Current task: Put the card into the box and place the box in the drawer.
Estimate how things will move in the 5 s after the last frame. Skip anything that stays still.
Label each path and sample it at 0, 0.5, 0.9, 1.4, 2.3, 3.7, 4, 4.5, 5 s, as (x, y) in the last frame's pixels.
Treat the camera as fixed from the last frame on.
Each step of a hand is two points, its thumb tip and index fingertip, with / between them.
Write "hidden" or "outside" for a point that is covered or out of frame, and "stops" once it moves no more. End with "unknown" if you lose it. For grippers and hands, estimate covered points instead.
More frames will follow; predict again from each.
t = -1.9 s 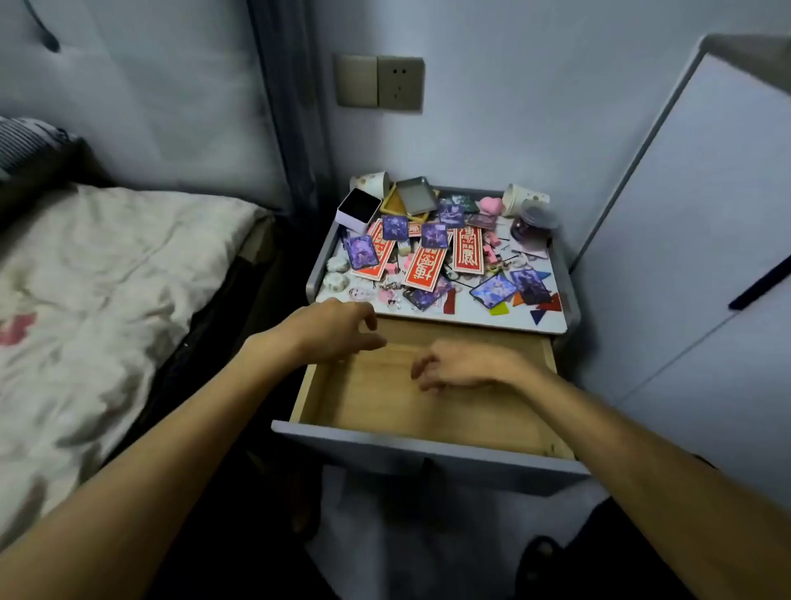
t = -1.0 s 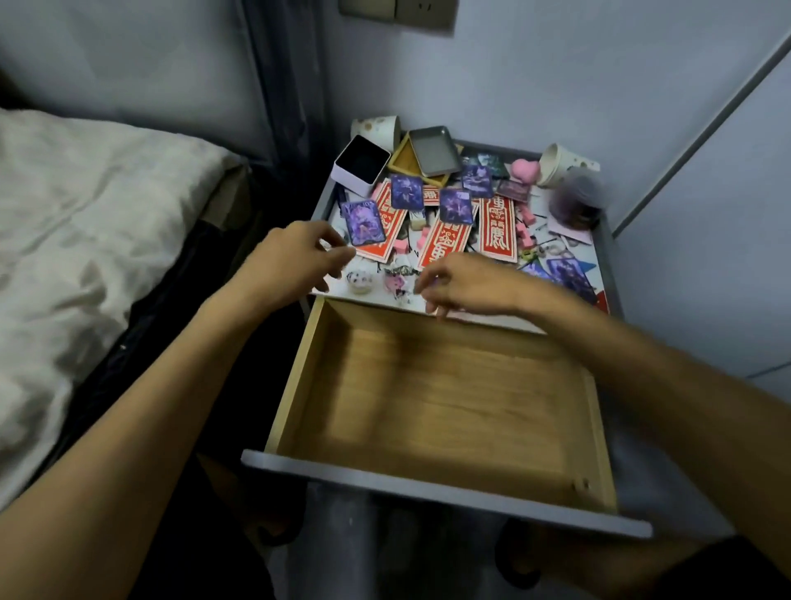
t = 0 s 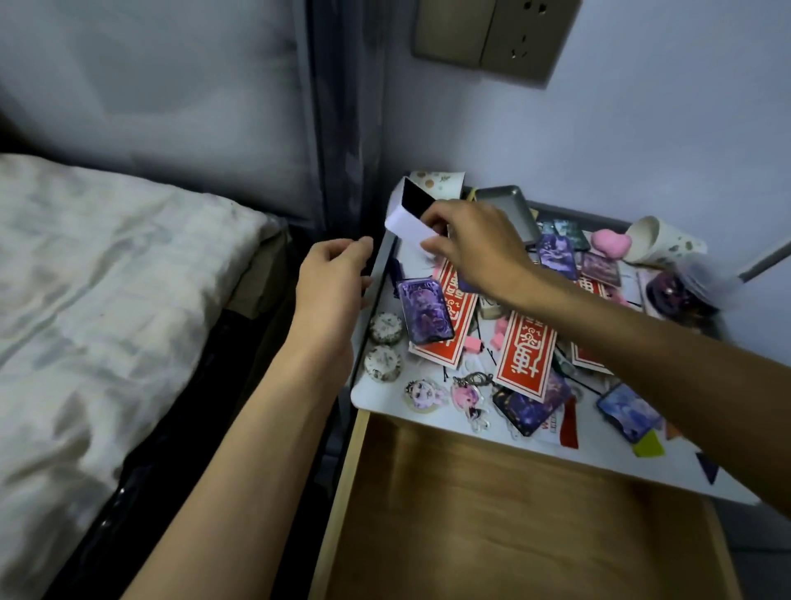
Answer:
lavender tin box: (414, 214) (353, 254) (362, 251) (376, 255) (433, 267) (461, 272) stops
purple picture card: (425, 309) (427, 306) (455, 270) (468, 261) (476, 269) (452, 275) stops
purple picture card: (474, 262) (474, 262) hidden hidden (419, 268) hidden hidden hidden hidden
purple picture card: (556, 255) (556, 255) (556, 255) (556, 255) (556, 255) (556, 255) (557, 240) (548, 280) (528, 274)
left hand: (366, 234)/(363, 241) (339, 261)/(308, 231) (349, 254)/(323, 228) (361, 259)/(338, 234) (421, 261)/(435, 265) (450, 271)/(448, 274) stops
right hand: (421, 244)/(419, 226) (416, 337)/(422, 275) (447, 266)/(449, 232) (452, 272)/(490, 243) (447, 256)/(451, 228) (546, 235)/(550, 231) (541, 258)/(572, 244) (548, 286)/(558, 276) (514, 288)/(552, 280)

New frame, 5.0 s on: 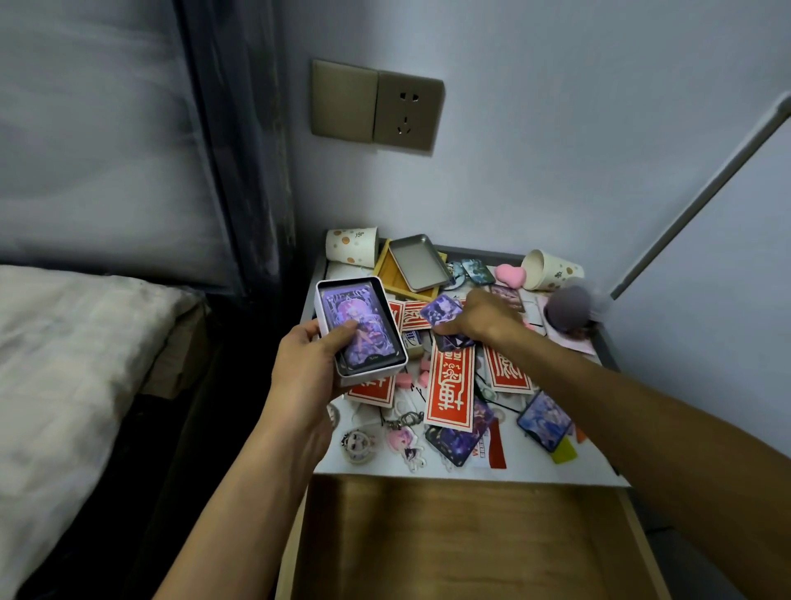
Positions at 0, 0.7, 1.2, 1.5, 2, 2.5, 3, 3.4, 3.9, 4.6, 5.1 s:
lavender tin box: (361, 328) (380, 336) (380, 336) (384, 335) (382, 333) (382, 331) (394, 339) (395, 360) (383, 354) (395, 356) (442, 381)
purple picture card: (442, 312) (428, 279) (398, 310) (391, 323) (382, 330) (382, 328) (394, 336) (395, 357) (383, 351) (396, 352) (438, 374)
purple picture card: (452, 338) (399, 308) (372, 320) hidden hidden hidden hidden hidden hidden hidden hidden
pink picture card: (507, 297) (507, 297) (507, 297) (507, 297) (505, 297) (503, 298) (502, 298) (502, 436) (467, 408) (499, 406) (526, 349)
purple picture card: (459, 434) (459, 434) (459, 434) (459, 434) (459, 434) (459, 434) (459, 434) (459, 434) (459, 434) (469, 427) (507, 390)
left hand: (359, 324)/(361, 321) (367, 316)/(374, 325) (375, 325)/(376, 325) (378, 321)/(383, 323) (378, 326)/(378, 328) (376, 322)/(378, 324) (389, 329)/(389, 332) (393, 351)/(390, 349) (380, 343)/(377, 343) (391, 345)/(390, 345) (437, 370)/(431, 371)
right hand: (431, 327)/(463, 315) (426, 283)/(425, 273) (406, 299)/(400, 305) (392, 311)/(397, 318) (451, 289)/(454, 293) (484, 293)/(495, 288) (510, 300)/(511, 289) (485, 444)/(512, 410) (432, 429)/(473, 393) (476, 391)/(493, 369) (497, 347)/(507, 321)

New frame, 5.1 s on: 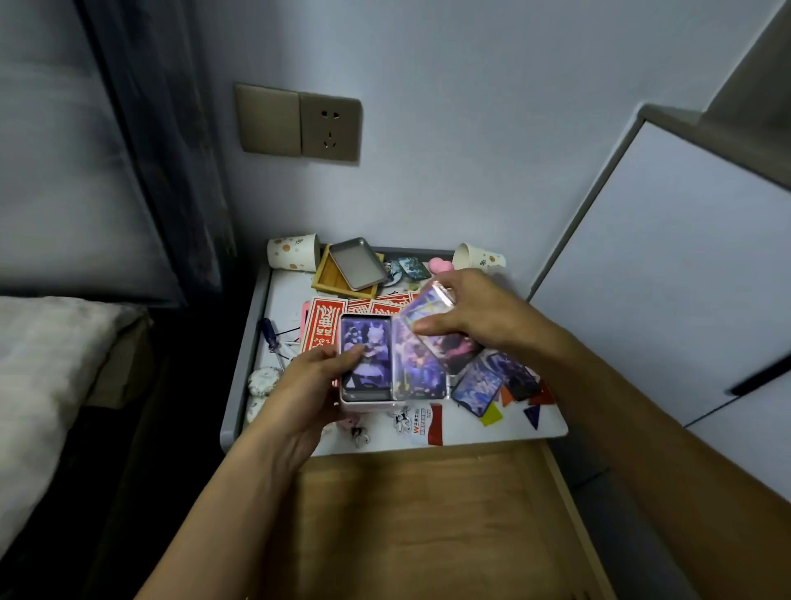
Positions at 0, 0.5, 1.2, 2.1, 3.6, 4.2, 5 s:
pink picture card: (441, 327) (406, 335) (378, 356) (371, 362) (375, 357) (376, 358) (368, 358)
purple picture card: (419, 359) (375, 357) hidden hidden hidden hidden hidden
dark purple picture card: (514, 374) (514, 374) (514, 374) hidden (507, 370) (496, 390) (500, 368)
right hand: (414, 326)/(425, 304) (387, 320)/(391, 313) (369, 335)/(382, 311) (364, 390)/(349, 321) (493, 372)/(510, 350) (476, 380)/(489, 368) (481, 366)/(501, 349)

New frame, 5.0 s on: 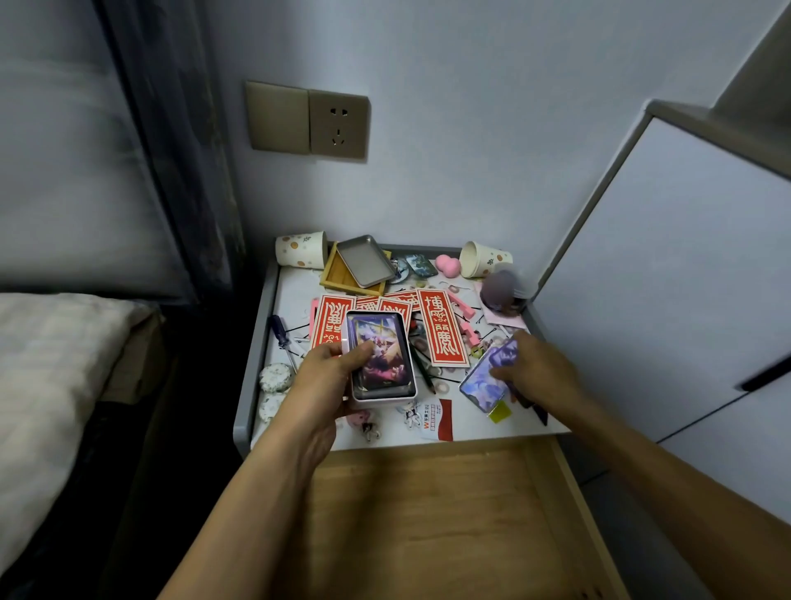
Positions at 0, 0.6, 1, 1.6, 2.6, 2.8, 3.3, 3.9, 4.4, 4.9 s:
lavender tin box: (379, 358) (383, 364) (378, 363) (375, 360) (360, 352) (357, 353) (346, 350) (351, 352) (356, 352) (339, 350)
dark purple picture card: (509, 364) (430, 325) (407, 335) (394, 345) (350, 348) (344, 350) (331, 349) (335, 351) (342, 350) (328, 346)
blue picture card: (484, 384) (405, 357) (380, 358) (364, 353) hidden hidden hidden hidden hidden hidden
left hand: (374, 345)/(369, 349) (381, 346)/(371, 349) (374, 347)/(365, 350) (370, 344)/(367, 348) (350, 335)/(357, 349) (345, 333)/(351, 346) (334, 333)/(342, 344) (338, 336)/(350, 347) (340, 335)/(357, 347) (327, 337)/(339, 348)
right hand: (489, 362)/(509, 345) (405, 325)/(413, 318) (379, 329)/(390, 322) (373, 322)/(381, 308) (360, 379)/(351, 298) (351, 377)/(343, 298) (341, 372)/(323, 291) (349, 379)/(334, 294) (348, 376)/(335, 298) (341, 368)/(321, 305)

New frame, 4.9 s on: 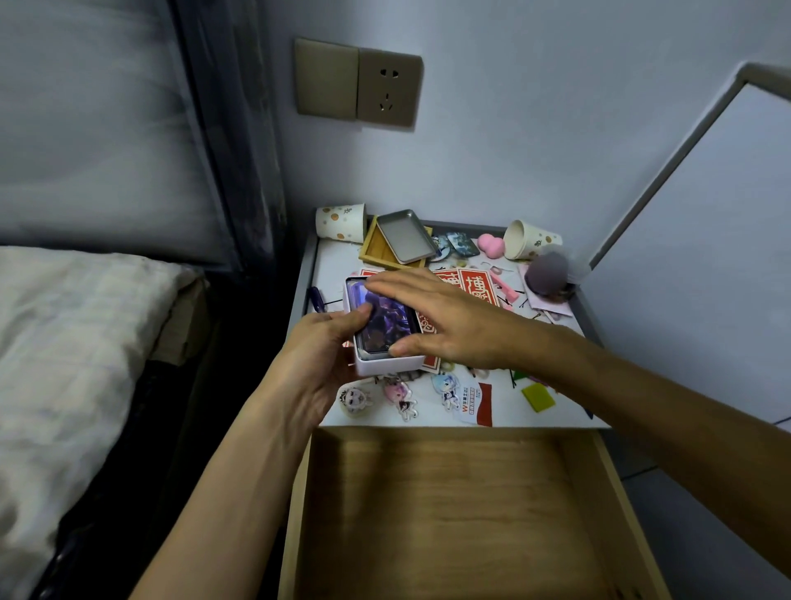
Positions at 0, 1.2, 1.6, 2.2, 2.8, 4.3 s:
lavender tin box: (384, 325) (343, 297) (417, 342) (472, 368) (492, 374) (455, 449)
tin lid with picture: (407, 236) (404, 209) (472, 330) (495, 354) (487, 358) (453, 443)
dark purple picture card: (384, 318) (345, 293) (410, 337) (451, 345) hidden hidden
left hand: (373, 311)/(383, 323) (335, 289)/(350, 297) (416, 332)/(420, 338) (466, 354)/(466, 350) (462, 346)/(488, 344) (424, 370)/(415, 419)
right hand: (386, 343)/(367, 278) (400, 229)/(417, 213) (482, 330)/(473, 310) (479, 352)/(500, 310) (467, 383)/(505, 317) (469, 454)/(453, 451)

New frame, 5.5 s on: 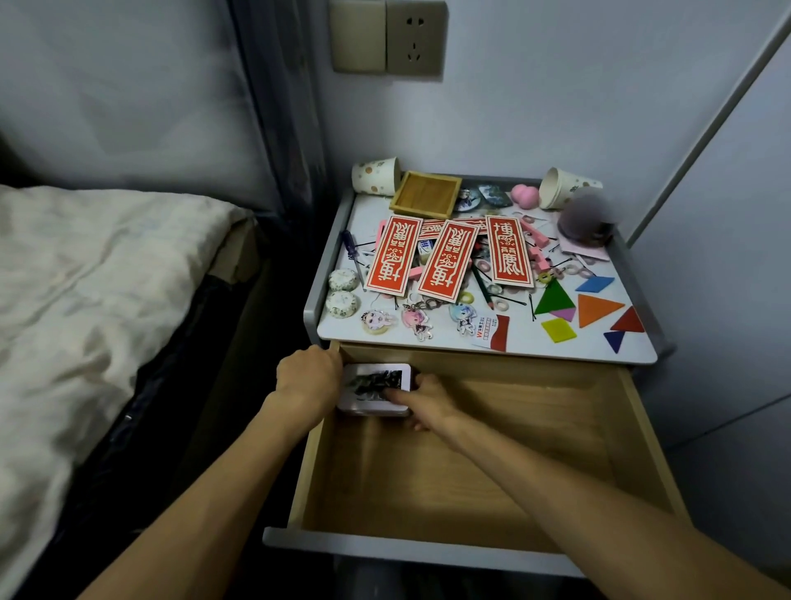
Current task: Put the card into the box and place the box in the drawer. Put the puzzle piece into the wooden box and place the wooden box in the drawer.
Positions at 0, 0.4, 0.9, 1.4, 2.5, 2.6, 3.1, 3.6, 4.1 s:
lavender tin box: (374, 391) (375, 391) (419, 390) stops
tin lid with picture: (374, 386) (375, 386) (419, 390) stops
square wooden box: (426, 194) (426, 194) (426, 194) (426, 194) (477, 280) (465, 281) (478, 294) stops
left hand: (321, 371)/(321, 361) (324, 379)/(327, 367) (370, 281)/(377, 289) (350, 236)/(366, 234) (471, 295)/(460, 279) (462, 295)/(451, 279) (474, 300)/(465, 285) (479, 305)/(472, 292) (478, 302)/(473, 289)
right hand: (382, 392)/(399, 388) (384, 397)/(399, 389) (410, 350)/(402, 347) (446, 196)/(466, 186) (522, 296)/(527, 264) (553, 293)/(558, 259) (583, 327)/(573, 296) (585, 320)/(576, 305) (589, 316)/(579, 302)

